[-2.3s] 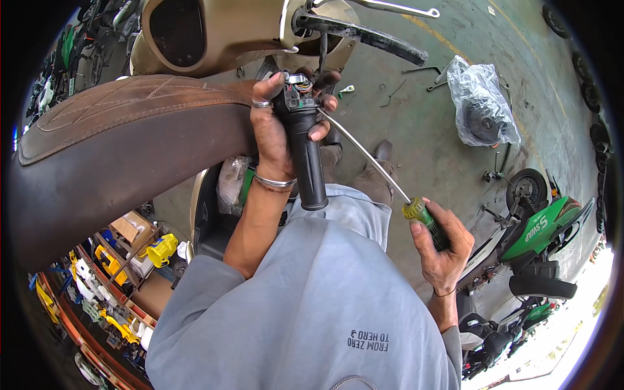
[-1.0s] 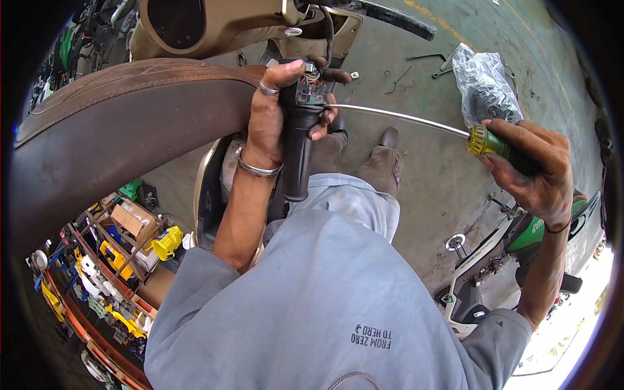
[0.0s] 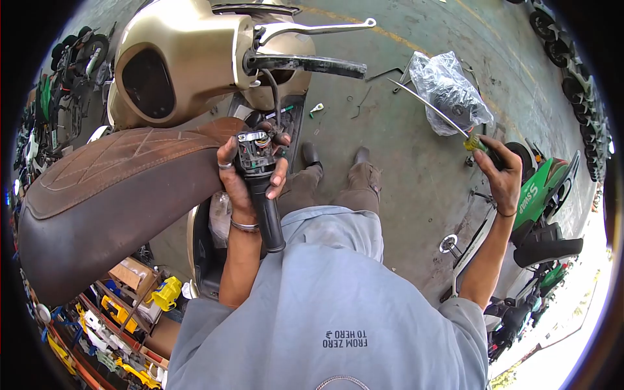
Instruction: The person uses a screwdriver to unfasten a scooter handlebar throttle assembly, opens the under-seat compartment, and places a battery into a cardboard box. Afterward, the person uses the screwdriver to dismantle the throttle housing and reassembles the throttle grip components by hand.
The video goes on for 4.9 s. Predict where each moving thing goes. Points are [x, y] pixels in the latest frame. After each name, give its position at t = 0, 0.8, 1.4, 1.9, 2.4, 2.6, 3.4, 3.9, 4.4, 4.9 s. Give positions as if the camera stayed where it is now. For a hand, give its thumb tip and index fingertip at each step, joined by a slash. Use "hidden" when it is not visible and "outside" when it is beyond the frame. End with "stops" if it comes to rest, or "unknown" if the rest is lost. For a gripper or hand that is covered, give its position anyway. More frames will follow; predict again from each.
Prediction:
green and yellow screwdriver: [474, 143] [380, 77] stops
black throttle grip: [266, 213] [360, 181] [378, 134] [390, 139] [381, 174] [380, 163] [380, 146] [367, 152] [366, 190] [360, 200]
black throttle switch housing: [254, 153] [295, 139] [316, 102] [316, 100] [265, 122] [273, 120] [289, 111] [282, 116] [263, 133] [262, 139]
left hand: [223, 139]/[267, 123] [251, 143]/[286, 116] [276, 117]/[309, 88] [286, 118]/[304, 95] [223, 127]/[257, 103] [214, 137]/[258, 101] [228, 127]/[278, 88] [223, 142]/[277, 93] [214, 166]/[256, 115] [215, 167]/[261, 126]
right hand: [475, 154]/[478, 138] [414, 58]/[410, 47] [388, 156]/[368, 114] [396, 148]/[370, 118] [387, 201]/[365, 144] [391, 189]/[370, 135] [381, 169]/[370, 118] [382, 168]/[364, 138] [382, 178]/[344, 155] [375, 193]/[342, 164]

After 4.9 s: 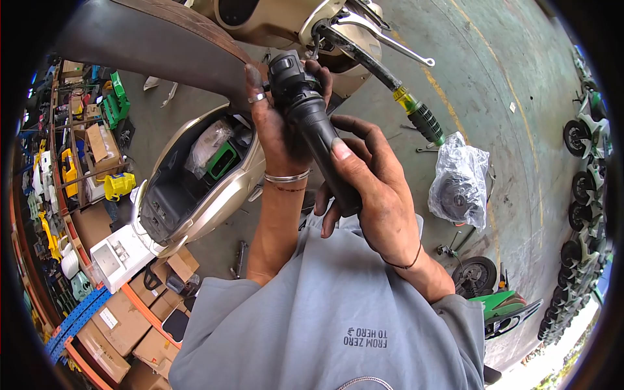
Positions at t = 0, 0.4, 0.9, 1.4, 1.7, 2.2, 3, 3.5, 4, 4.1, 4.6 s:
black throttle grip: [328, 154] [331, 153] [385, 144] [386, 142] [385, 144] [380, 146] [357, 146] [342, 159] [383, 206] [383, 205] [365, 206]
black throttle switch housing: [290, 76] [299, 76] [354, 66] [357, 67] [356, 72] [353, 75] [339, 62] [327, 68] [308, 102] [304, 108] [297, 114]
left hand: [242, 72]/[296, 66] [256, 74]/[302, 57] [326, 58]/[338, 40] [326, 51]/[338, 41] [335, 54]/[343, 48] [326, 55]/[337, 46] [289, 48]/[339, 62] [274, 56]/[323, 57] [277, 79]/[304, 77] [279, 88]/[301, 88] [277, 107]/[288, 105]
right hand: [343, 145]/[333, 125] [347, 147]/[339, 124] [413, 140]/[388, 110] [412, 137]/[380, 112] [406, 140]/[369, 125] [403, 144]/[365, 128] [393, 135]/[350, 112] [378, 152]/[345, 119] [412, 206]/[375, 165] [411, 205]/[376, 164] [395, 208]/[361, 168]

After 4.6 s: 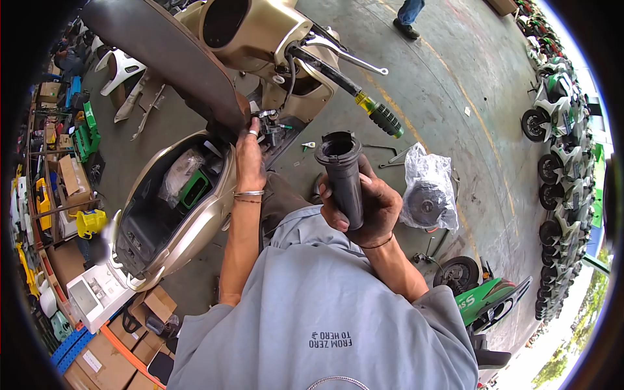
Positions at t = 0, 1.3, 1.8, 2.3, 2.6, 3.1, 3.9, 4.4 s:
black throttle grip: [344, 181] [306, 157] [305, 157] [290, 173] [290, 176] [320, 150] [388, 162] [372, 137]
black throttle switch housing: [270, 128] [292, 100] [292, 100] [292, 100] [292, 100] [292, 100] [301, 121] [282, 98]
left hand: [253, 120]/[262, 121] [298, 153]/[300, 117] [296, 151]/[299, 117] [313, 205]/[292, 130] [304, 203]/[286, 136] [277, 124]/[286, 100] [290, 111]/[306, 120] [251, 78]/[294, 107]
right hand: [370, 177]/[336, 151] [314, 165]/[319, 137] [323, 157]/[317, 138] [317, 189]/[321, 177] [322, 189]/[339, 164] [336, 172]/[328, 149] [416, 171]/[399, 161] [404, 144]/[393, 138]

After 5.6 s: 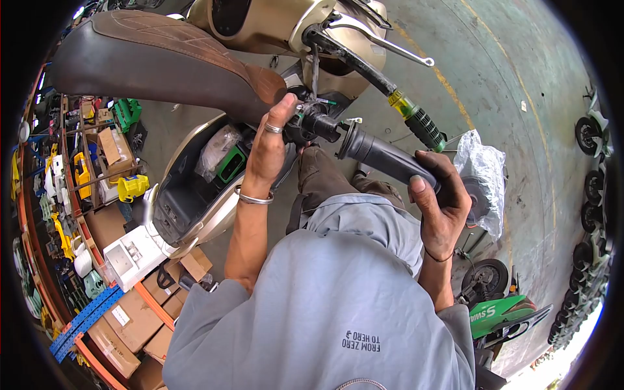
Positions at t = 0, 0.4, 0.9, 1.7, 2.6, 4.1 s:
black throttle grip: [387, 159] [380, 154] [373, 141] [388, 121] [375, 123] [336, 145]
black throttle switch housing: [310, 121] [310, 120] [307, 111] [312, 87] [297, 84] [285, 105]
left hand: [281, 97]/[310, 109] [281, 96]/[303, 110] [264, 74]/[305, 91] [282, 86]/[305, 80] [265, 86]/[293, 91] [251, 102]/[283, 85]
right hand: [409, 182]/[420, 157] [395, 183]/[413, 158] [389, 171]/[408, 145] [400, 158]/[429, 129] [384, 157]/[418, 122] [344, 178]/[370, 145]

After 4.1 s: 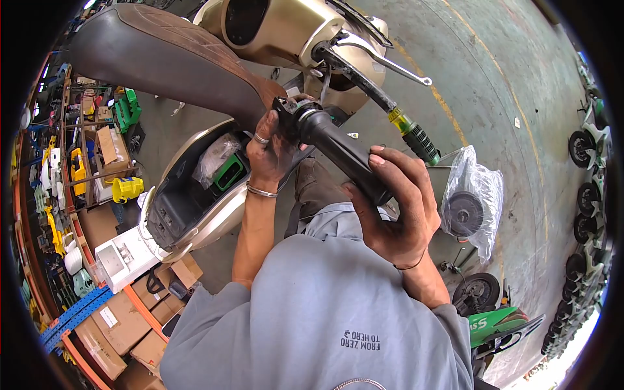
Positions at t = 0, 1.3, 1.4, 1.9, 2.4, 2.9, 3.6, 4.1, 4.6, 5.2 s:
black throttle grip: [344, 154] [359, 146] [359, 147] [395, 116] [408, 108] [389, 90] [395, 98] [375, 123] [331, 138] [326, 142]
black throttle switch housing: [293, 116] [302, 108] [302, 108] [323, 85] [334, 75] [314, 71] [323, 72] [304, 83] [287, 87] [284, 90]
left hand: [262, 111]/[292, 97] [276, 101]/[297, 95] [276, 100]/[297, 94] [307, 95]/[305, 71] [322, 83]/[315, 66] [287, 69]/[303, 78] [305, 71]/[303, 70] [269, 82]/[291, 75] [253, 89]/[289, 73] [257, 93]/[284, 75]
right hand: [349, 185]/[375, 155] [368, 175]/[401, 148] [367, 175]/[400, 148] [416, 138]/[435, 118] [436, 119]/[441, 108] [410, 108]/[429, 81] [422, 113]/[428, 94] [384, 157]/[419, 121] [333, 177]/[365, 142] [328, 178]/[354, 151]

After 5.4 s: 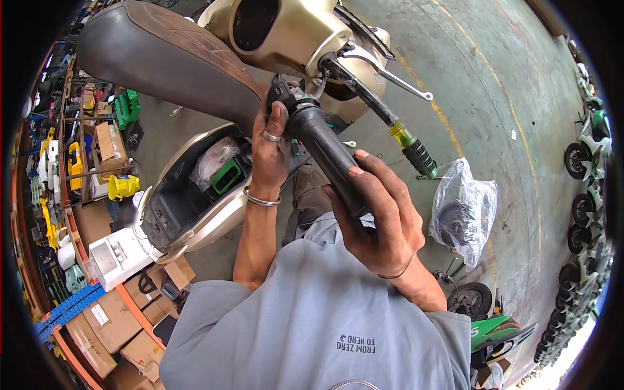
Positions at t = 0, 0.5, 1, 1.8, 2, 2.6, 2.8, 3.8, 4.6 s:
black throttle grip: [330, 156] [325, 153] [395, 126] [384, 119] [382, 119] [388, 120] [387, 121] [367, 134] [353, 163]
black throttle switch housing: [290, 100] [290, 99] [332, 91] [327, 91] [326, 92] [330, 93] [331, 94] [318, 96] [302, 126]
left hand: [265, 103]/[290, 85] [264, 104]/[290, 86] [322, 105]/[311, 74] [311, 75]/[318, 83] [311, 76]/[317, 84] [317, 81]/[319, 83] [318, 83]/[318, 85] [295, 93]/[309, 89] [279, 127]/[298, 109]
right hand: [330, 190]/[358, 166] [331, 194]/[347, 171] [415, 146]/[422, 130] [386, 152]/[418, 120] [388, 151]/[418, 120] [404, 143]/[422, 122] [405, 144]/[421, 124] [380, 171]/[400, 141] [360, 194]/[372, 174]

